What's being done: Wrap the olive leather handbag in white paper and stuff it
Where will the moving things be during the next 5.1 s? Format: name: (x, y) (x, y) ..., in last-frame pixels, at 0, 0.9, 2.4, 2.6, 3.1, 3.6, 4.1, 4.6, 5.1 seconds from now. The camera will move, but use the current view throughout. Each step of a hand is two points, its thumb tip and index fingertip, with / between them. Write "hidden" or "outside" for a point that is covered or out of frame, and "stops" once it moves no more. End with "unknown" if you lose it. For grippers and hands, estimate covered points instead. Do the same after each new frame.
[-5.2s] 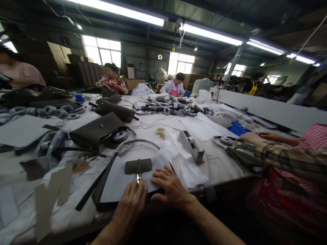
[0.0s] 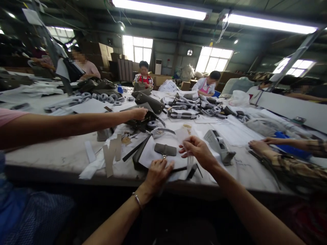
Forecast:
olive leather handbag with white paper under its clasp: (161, 156) (164, 156) (167, 140) (166, 151) (166, 154) (163, 152) (164, 153) (164, 153) (168, 153)
white tissue paper strip: (191, 160) (236, 183) (182, 171) (195, 157) (187, 150) (183, 151) (184, 153) (184, 154) (189, 156)
left hand: (165, 167)/(173, 160) (163, 167)/(173, 161) (154, 150)/(153, 144) (156, 158)/(164, 151) (165, 166)/(172, 162) (167, 165)/(170, 159) (170, 167)/(178, 161) (174, 169)/(180, 162) (182, 170)/(188, 162)
right hand: (182, 143)/(185, 145) (224, 165)/(228, 172) (183, 156)/(183, 148) (182, 148)/(181, 148) (188, 140)/(185, 139) (179, 167)/(175, 164) (183, 144)/(180, 144) (182, 138)/(181, 140) (183, 144)/(182, 142)

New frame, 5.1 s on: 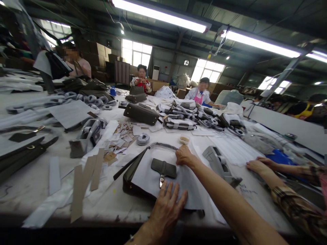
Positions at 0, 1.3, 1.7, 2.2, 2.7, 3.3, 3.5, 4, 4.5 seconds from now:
white tissue paper strip: (186, 179) (184, 179) (185, 180) (185, 179) (184, 184) (181, 174) stops
left hand: (179, 205)/(186, 192) (178, 204)/(184, 190) (174, 203)/(182, 191) (178, 205)/(183, 193) (178, 206)/(184, 192) (178, 201)/(182, 190) (175, 192)/(181, 184) (175, 193)/(180, 187) (175, 192)/(179, 188)
right hand: (179, 163)/(178, 159) (184, 198)/(180, 199) (185, 189)/(184, 194) (182, 186)/(182, 191) (177, 166)/(175, 169) (181, 193)/(177, 183) (181, 196)/(178, 183) (180, 188)/(179, 190) (178, 193)/(178, 196)

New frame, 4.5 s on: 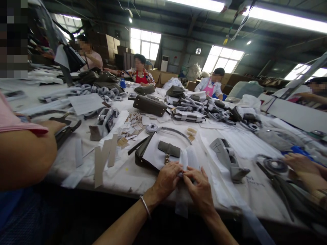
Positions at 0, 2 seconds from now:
right hand: (184, 175)/(183, 177) (132, 131)/(132, 127)

